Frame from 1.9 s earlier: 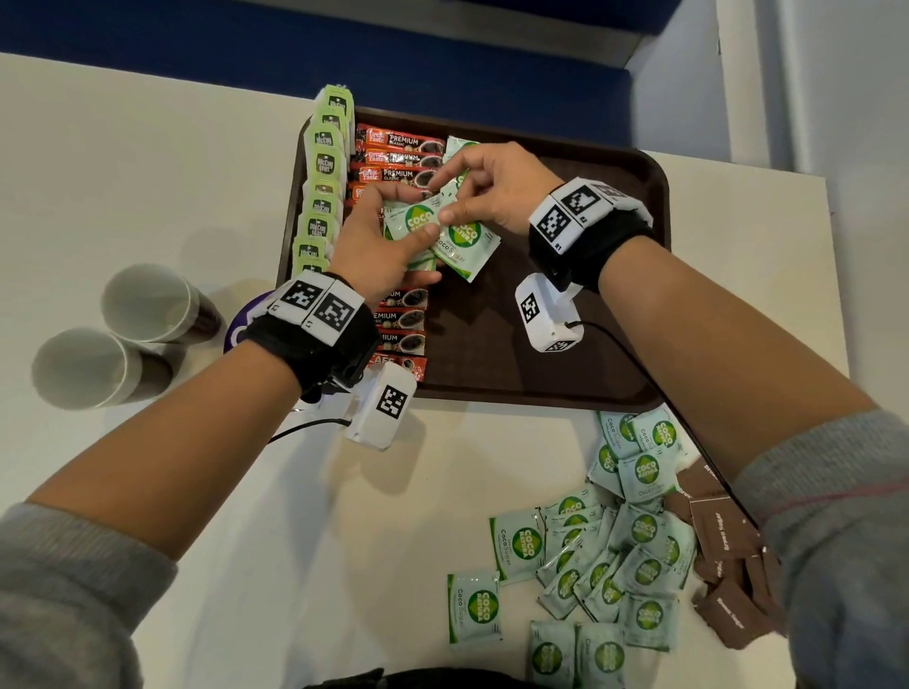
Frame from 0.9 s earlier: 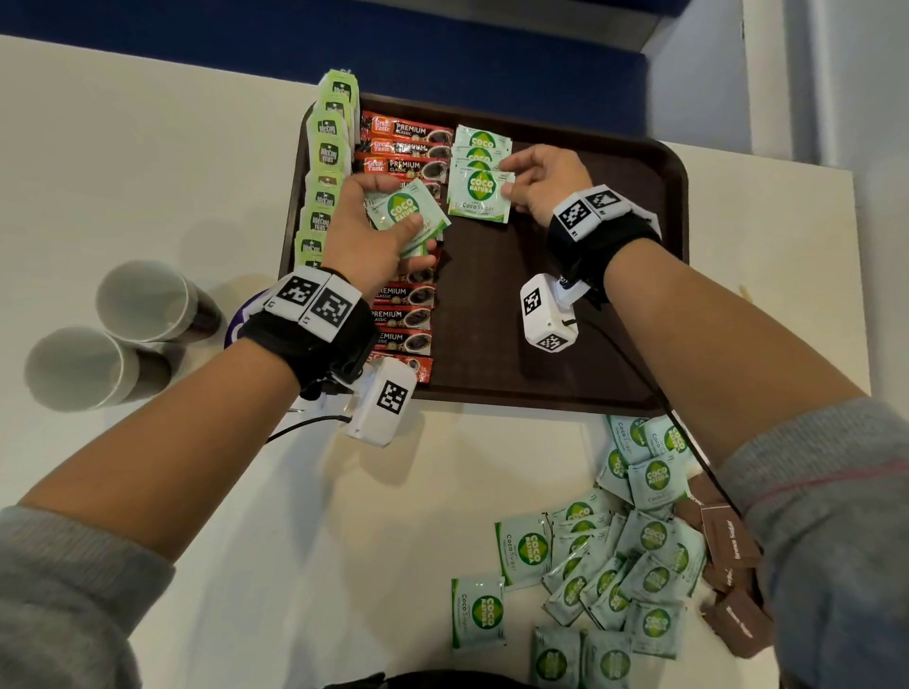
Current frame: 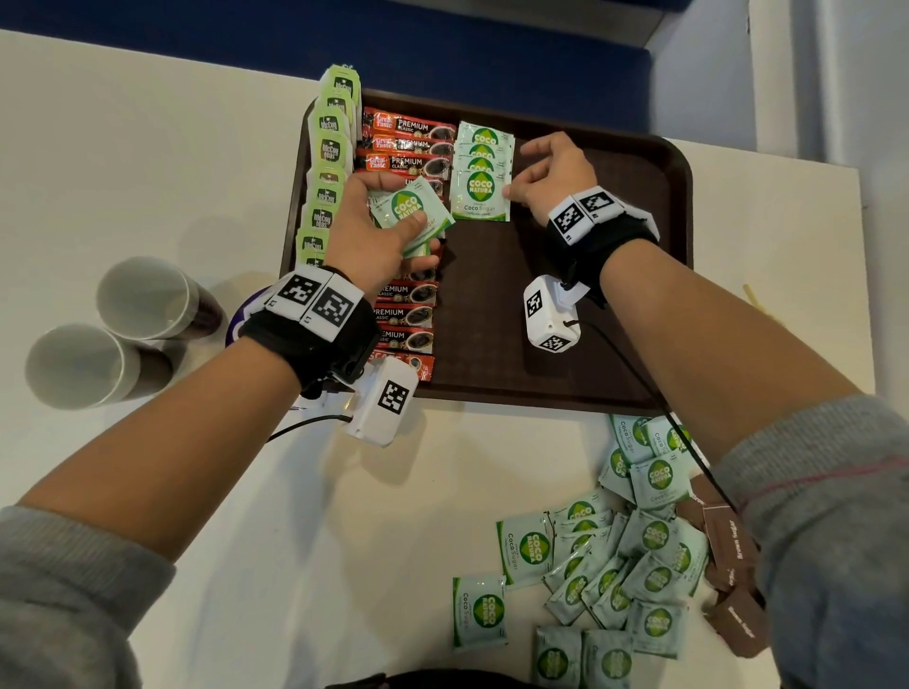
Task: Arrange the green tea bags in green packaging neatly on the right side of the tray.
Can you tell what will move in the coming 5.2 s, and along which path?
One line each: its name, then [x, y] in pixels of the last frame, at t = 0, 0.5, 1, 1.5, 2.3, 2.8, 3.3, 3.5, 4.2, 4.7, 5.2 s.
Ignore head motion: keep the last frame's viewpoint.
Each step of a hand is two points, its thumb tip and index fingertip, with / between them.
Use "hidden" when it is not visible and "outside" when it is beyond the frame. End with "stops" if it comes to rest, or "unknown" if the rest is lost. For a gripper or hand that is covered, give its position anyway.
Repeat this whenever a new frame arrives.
green Coco Sugar packet: [413, 212] [435, 224] [486, 209] [485, 223] [476, 220] [478, 244] [478, 248] [477, 244] [477, 224] [476, 241] [475, 233]
green Coco Sugar packet: hidden hidden [396, 217] [398, 220] [399, 222] [406, 223] stops
left hand: [422, 215]/[403, 187] [443, 223]/[412, 189] [403, 210]/[382, 171] [404, 212]/[388, 181] [406, 211]/[391, 181] [415, 214]/[389, 189] [416, 212]/[388, 193] [419, 211]/[396, 196] stops
right hand: [504, 186]/[523, 153] [438, 210]/[449, 208] [491, 201]/[497, 189] [489, 219]/[508, 200] [483, 216]/[508, 189] [485, 213]/[515, 188] [483, 250]/[506, 226] [484, 249]/[500, 219] [486, 225]/[501, 195] [487, 227]/[506, 190] [486, 220]/[506, 186]

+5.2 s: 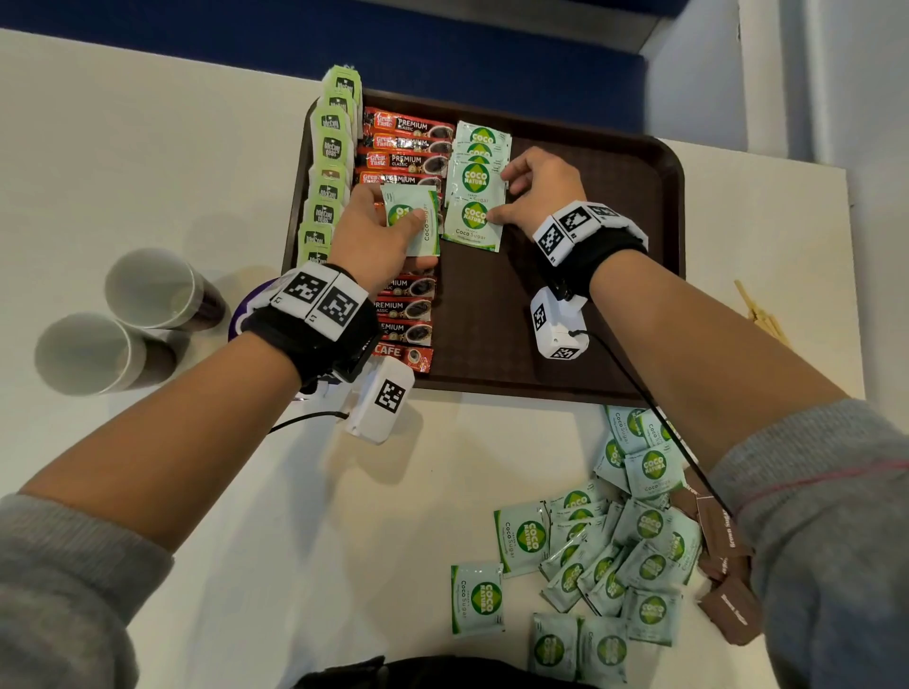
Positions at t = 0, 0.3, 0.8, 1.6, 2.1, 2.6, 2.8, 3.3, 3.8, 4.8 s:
green Coco Sugar packet: [411, 220] [420, 218] [452, 215] [464, 239] [469, 210] [475, 213] [473, 213] [474, 216] [474, 219] [475, 226]
left hand: [420, 208]/[401, 195] [435, 226]/[414, 201] [446, 217]/[432, 206] [448, 222]/[442, 216] [448, 187]/[442, 200] [451, 197]/[447, 200] [455, 198]/[434, 172] [467, 197]/[447, 174] [476, 196]/[450, 174] [452, 202]/[447, 166]
right hand: [484, 216]/[503, 184] [471, 186]/[494, 174] [468, 205]/[479, 195] [499, 220]/[511, 199] [500, 201]/[507, 185] [508, 196]/[513, 183] [503, 182]/[516, 178] [487, 221]/[513, 184] [491, 220]/[512, 184] [494, 216]/[515, 181]

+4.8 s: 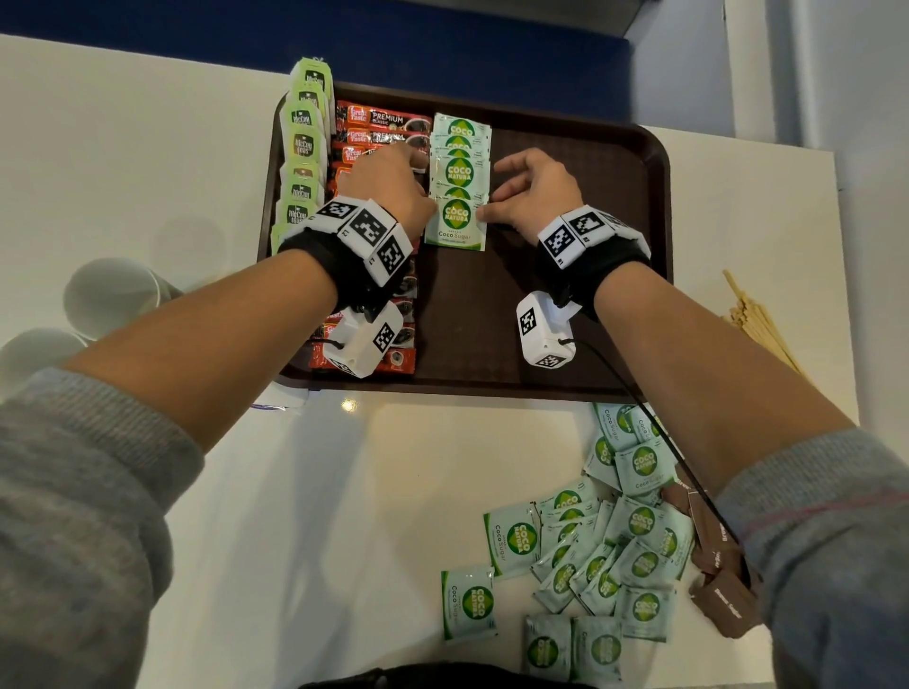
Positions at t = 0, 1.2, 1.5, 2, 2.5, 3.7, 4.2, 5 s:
bunch of green packets: [551, 538] [537, 527] [532, 522] [526, 468] [477, 399] [375, 265] [417, 301] [411, 295]
green Coco Sugar packet: hidden hidden hidden hidden hidden [460, 376] [465, 343] [443, 288]
left hand: [431, 198]/[425, 161] [529, 551]/[521, 469] [519, 537]/[512, 478] [483, 437]/[502, 431] [501, 364]/[482, 338] [388, 239]/[353, 213] [445, 291]/[423, 229] [438, 277]/[417, 246]
right hand: [475, 211]/[496, 175] [568, 586]/[543, 479] [558, 554]/[544, 477] [524, 487]/[515, 434] [474, 397]/[463, 318] [469, 290]/[466, 270] [468, 272]/[463, 228] [458, 251]/[465, 230]

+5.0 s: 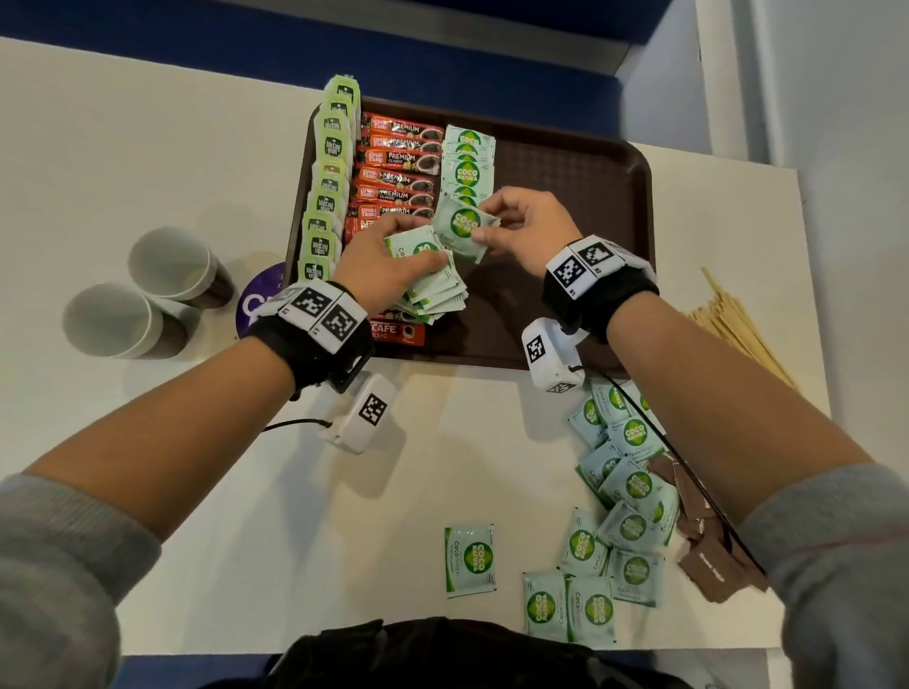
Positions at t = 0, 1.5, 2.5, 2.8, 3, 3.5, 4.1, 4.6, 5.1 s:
bunch of green packets: [426, 270] [415, 257] [427, 262] [407, 263] [411, 272] [419, 276] [423, 282] [437, 264] [439, 259]
green Coco Sugar packet: [463, 226] [462, 245] [471, 199] stops
green Coco Sugar packet: hidden hidden [447, 193] [456, 211] [464, 244] [463, 260] [462, 258] [469, 241] [470, 236]
left hand: [449, 255]/[432, 229] [443, 237]/[415, 218] [451, 258]/[421, 215] [430, 256]/[432, 214] [437, 259]/[429, 222] [436, 239]/[433, 242] [440, 226]/[438, 231] [437, 205]/[430, 210] [437, 201]/[430, 197]
right hand: [467, 237]/[473, 219] [479, 221]/[494, 195] [445, 222]/[443, 216] [471, 221]/[469, 215] [473, 233]/[474, 233] [484, 222]/[490, 228] [476, 261]/[497, 229] [486, 237]/[499, 211] [468, 254]/[493, 208]

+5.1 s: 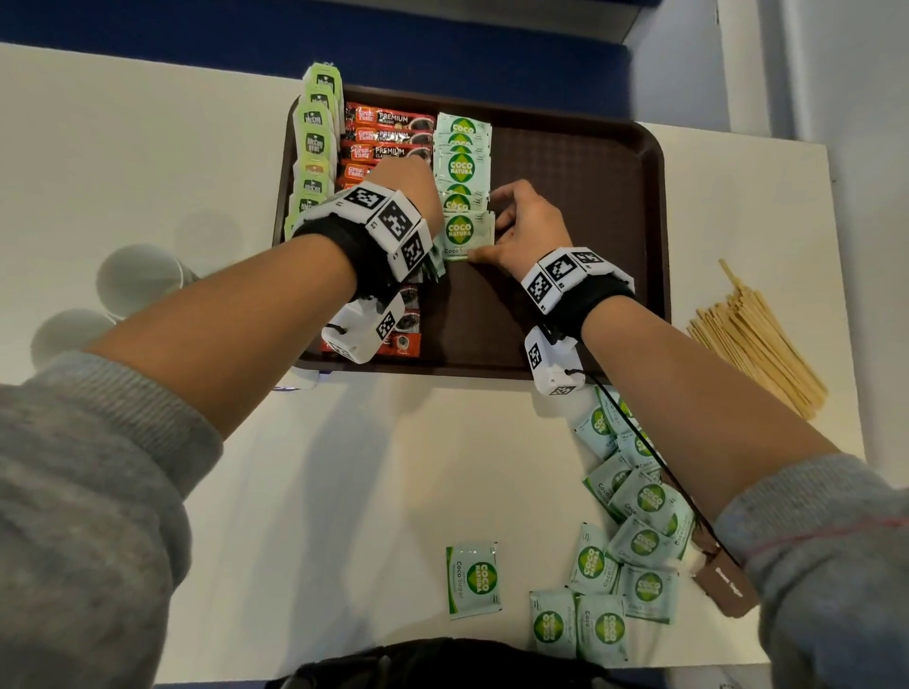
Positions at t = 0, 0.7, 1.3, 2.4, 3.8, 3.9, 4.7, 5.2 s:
bunch of green packets: [433, 260] [426, 252] [433, 255] [432, 252] [381, 222] stops
left hand: [429, 198]/[421, 193] [440, 206]/[429, 195] [454, 215]/[428, 210] [453, 208]/[430, 174] [408, 207]/[378, 175] [407, 208]/[377, 175] [412, 211]/[382, 180] [414, 209]/[385, 179]
right hand: [464, 255]/[490, 203] [465, 239]/[495, 203] [469, 230]/[492, 188] [468, 240]/[499, 194] [469, 264]/[486, 230] [469, 264]/[490, 228] [465, 249]/[495, 204] [462, 229]/[494, 183]

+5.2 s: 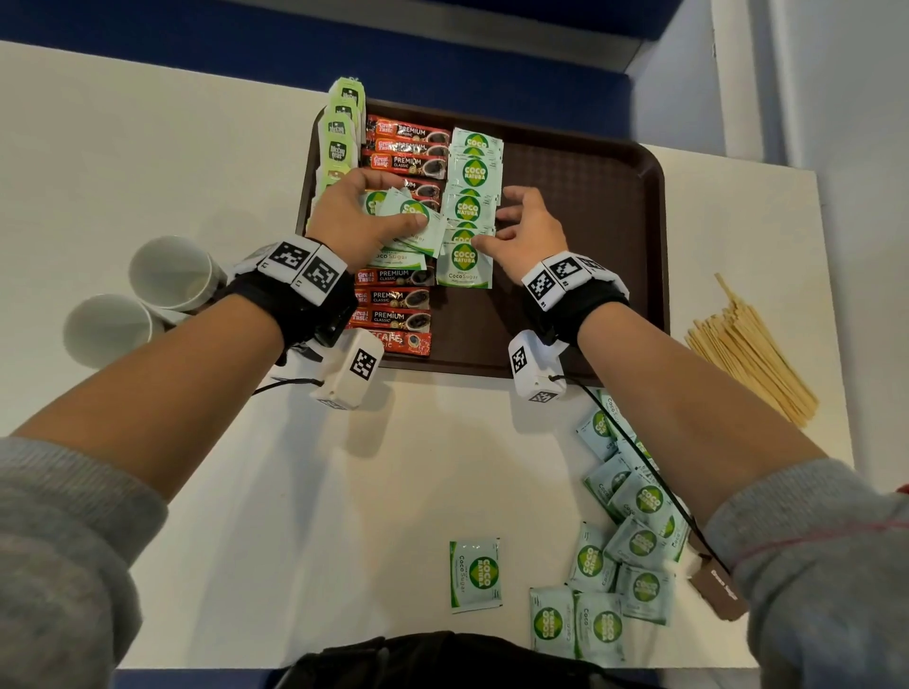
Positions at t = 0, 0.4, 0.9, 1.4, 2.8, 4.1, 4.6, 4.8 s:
bunch of green packets: [402, 229] [402, 224] [403, 224] [417, 246] [391, 249] [400, 286] stops
green Coco Sugar packet: hidden hidden hidden [437, 202] [463, 278] [463, 264] stops
green Coco Sugar packet: hidden hidden hidden hidden hidden [468, 304] [466, 324] [466, 323]
left hand: [432, 215]/[404, 187] [432, 212]/[406, 181] [434, 212]/[408, 179] [456, 226]/[424, 194] [409, 230]/[388, 205] [433, 272]/[420, 246] stops
right hand: [474, 236]/[505, 195] [474, 208]/[511, 171] [477, 203]/[513, 170] [449, 225]/[473, 208] [486, 270]/[494, 267] [487, 314]/[495, 299] [465, 325]/[482, 277] [466, 327]/[481, 280]

